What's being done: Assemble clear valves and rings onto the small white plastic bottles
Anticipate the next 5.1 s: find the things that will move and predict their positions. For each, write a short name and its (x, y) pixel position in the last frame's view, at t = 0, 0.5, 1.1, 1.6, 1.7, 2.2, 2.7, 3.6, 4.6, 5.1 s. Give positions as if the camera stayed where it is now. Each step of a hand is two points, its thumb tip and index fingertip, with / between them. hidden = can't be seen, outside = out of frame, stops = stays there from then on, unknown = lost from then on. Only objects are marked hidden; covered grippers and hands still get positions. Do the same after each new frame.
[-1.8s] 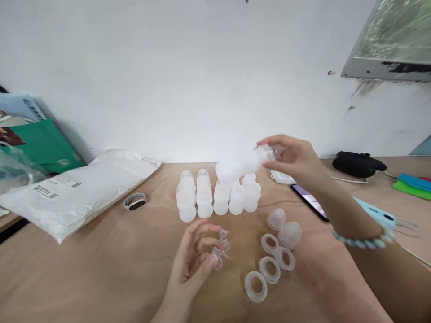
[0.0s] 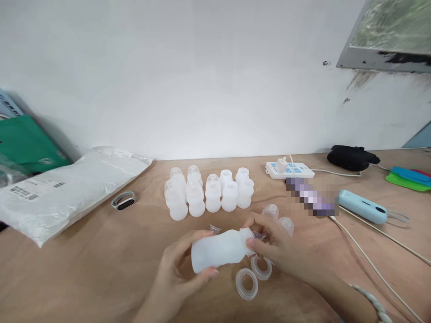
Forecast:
white plastic bottle: (219, 250) (215, 250) (203, 241) (206, 240) (207, 241) (206, 261) (220, 232) (217, 201) (211, 178) (211, 178)
clear ring with fitted valve: (250, 241) (249, 242) (236, 225) (238, 225) (238, 225) (242, 245) (239, 209) hidden hidden hidden
clear dome cap: (286, 226) (286, 226) (282, 229) (289, 201) (283, 199) (252, 244) (246, 204) (221, 183) (211, 170) (211, 170)
left hand: (215, 264)/(215, 238) (211, 254)/(213, 238) (201, 250)/(198, 230) (202, 250)/(199, 229) (203, 251)/(199, 229) (200, 273)/(200, 247) (191, 253)/(195, 220) (177, 243)/(187, 222) (182, 242)/(190, 225) (186, 240)/(195, 227)
right hand: (241, 240)/(244, 240) (241, 255)/(236, 234) (266, 205)/(271, 201) (279, 202)/(287, 200) (278, 204)/(279, 194) (246, 259)/(243, 233) (243, 215)/(240, 195) (219, 191)/(215, 177) (207, 191)/(212, 176) (232, 196)/(233, 194)

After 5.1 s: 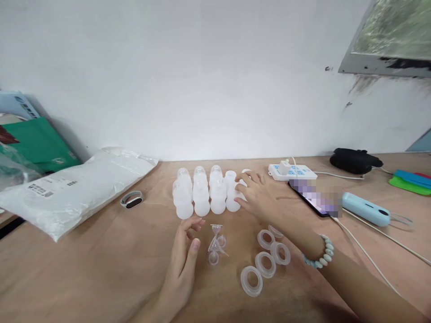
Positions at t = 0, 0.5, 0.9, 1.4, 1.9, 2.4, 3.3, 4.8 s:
white plastic bottle: (233, 199) (225, 235) (242, 211) (239, 209) stops
clear screw ring: (281, 253) (281, 253) (281, 253) (283, 254) (262, 236) (234, 257) (230, 257) (241, 196)
clear spouted valve: (216, 229) (216, 229) (216, 229) (213, 229) (210, 228) (219, 241) (235, 257) hidden
left hand: (194, 237)/(202, 224) (218, 256)/(214, 227) (212, 238)/(217, 221) (208, 231)/(212, 232) (204, 230)/(213, 233) (217, 241)/(215, 244) (234, 267)/(233, 240) (207, 236)/(213, 226)
right hand: (236, 196)/(238, 194) (238, 221)/(238, 228) (246, 208)/(246, 214) (266, 224)/(263, 226) (271, 241)/(257, 231) (233, 270)/(236, 255) (246, 255)/(241, 262) (242, 206)/(237, 194)

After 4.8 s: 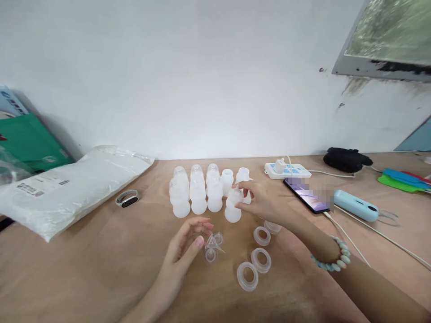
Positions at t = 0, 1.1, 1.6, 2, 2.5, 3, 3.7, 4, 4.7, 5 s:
white plastic bottle: (234, 207) (214, 232) (216, 235) (219, 238) (216, 233) (218, 236) (214, 236) (213, 244) (233, 201) (230, 194)
clear screw ring: (237, 194) (241, 222) (245, 225) (247, 229) (243, 222) (245, 226) (241, 226) (241, 229) (240, 189) (234, 183)
clear spouted valve: hidden (248, 220) (252, 224) (252, 229) (249, 221) (250, 226) (248, 225) (248, 227) hidden hidden
left hand: (203, 233)/(209, 223) (212, 232)/(210, 225) (214, 239)/(213, 225) (218, 245)/(214, 228) (217, 242)/(212, 226) (217, 243)/(213, 228) (213, 238)/(211, 236) (211, 255)/(205, 236) (201, 239)/(203, 218) (202, 238)/(206, 221)
right hand: (238, 204)/(234, 192) (235, 236)/(238, 219) (238, 222)/(246, 232) (242, 215)/(240, 225) (243, 224)/(238, 217) (244, 215)/(237, 202) (238, 238)/(237, 226) (236, 235)/(238, 232) (240, 193)/(239, 187) (233, 188)/(233, 182)

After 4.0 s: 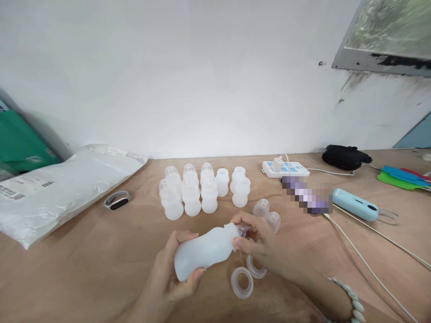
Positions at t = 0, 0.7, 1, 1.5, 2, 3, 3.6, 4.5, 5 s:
white plastic bottle: (203, 251) (227, 204) (224, 195) stops
clear screw ring: (233, 236) (234, 191) (228, 183) stops
clear screw ring: (257, 239) (257, 239) (257, 239) (257, 239) (231, 233) (205, 274) (207, 264) (214, 270) (209, 269)
clear spouted valve: (204, 248) (204, 248) (204, 248) (205, 246) (201, 247) (216, 271) (218, 262) (222, 266) (223, 265)
left hand: (202, 263)/(195, 242) (191, 246)/(193, 222) (192, 244)/(197, 225) (200, 242)/(212, 237) (201, 243)/(204, 245) (219, 271)/(207, 260) (220, 266)/(209, 258) (222, 284)/(213, 261) (217, 288)/(210, 261)
right hand: (229, 241)/(231, 237) (235, 194)/(234, 188) (227, 188)/(228, 183) (260, 227)/(253, 232) (236, 238)/(227, 230) (205, 293)/(220, 272) (215, 270)/(220, 271) (231, 258)/(233, 268) (230, 265)/(230, 264)

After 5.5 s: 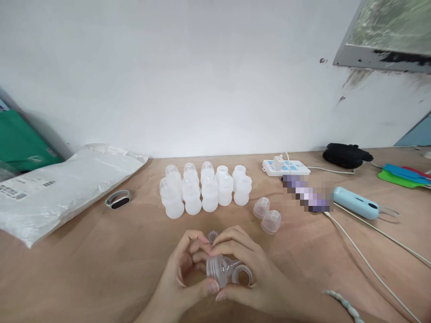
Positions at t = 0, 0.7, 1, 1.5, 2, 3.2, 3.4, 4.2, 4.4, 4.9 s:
white plastic bottle: (222, 172) (222, 172) (222, 172) (222, 172) (204, 242) (209, 251) (208, 247) (204, 247) (205, 252) (200, 244)
clear screw ring: (215, 270) (235, 226) (239, 233) (239, 233) (239, 233) (238, 241) (235, 235) (233, 234) (236, 241) (229, 229)
clear spouted valve: (228, 269) (236, 226) (240, 230) (240, 230) hidden (245, 236) (244, 232) (241, 230) (245, 237) (238, 224)
left hand: (218, 284)/(208, 250) (208, 247)/(207, 237) (206, 246)/(205, 239) (200, 240)/(200, 236) (197, 256)/(191, 217) (208, 255)/(201, 244) (206, 249)/(199, 241) (200, 240)/(199, 239) (204, 253)/(199, 245) (197, 247)/(189, 237)
right hand: (211, 302)/(207, 265) (235, 236)/(227, 223) (241, 215)/(235, 209) (229, 167)/(223, 167) (235, 224)/(232, 229) (236, 238)/(230, 229) (234, 250)/(228, 214) (234, 243)/(229, 221) (232, 257)/(231, 238) (257, 199)/(262, 195)

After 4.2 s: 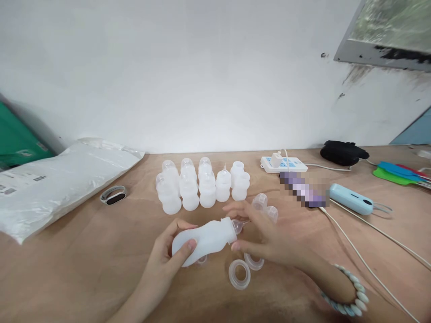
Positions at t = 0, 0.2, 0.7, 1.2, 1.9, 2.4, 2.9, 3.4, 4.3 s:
white plastic bottle: (201, 242) (202, 248) (197, 239) (194, 236) (204, 244) (237, 211) (256, 144) (220, 171) (222, 169)
clear screw ring: (230, 230) (233, 236) (226, 225) (222, 221) (232, 222) (249, 197) (284, 143) (221, 165) (222, 164)
clear spouted valve: (238, 226) (242, 233) (235, 219) (231, 216) (241, 215) (257, 189) hidden hidden hidden
clear dome cap: (259, 202) (259, 202) (260, 203) (250, 205) (243, 214) (256, 190) (300, 141) (221, 160) (223, 158)
left hand: (197, 236)/(196, 235) (201, 249)/(195, 241) (194, 243)/(186, 233) (192, 240)/(185, 231) (197, 251)/(194, 231) (188, 246)/(192, 223) (186, 245)/(192, 226) stops
right hand: (231, 239)/(226, 217) (229, 252)/(228, 234) (254, 196)/(260, 192) (249, 210)/(244, 194) (241, 226)/(236, 203) (252, 195)/(254, 181) (287, 144)/(297, 137) (225, 164)/(216, 157) (256, 191)/(271, 196)

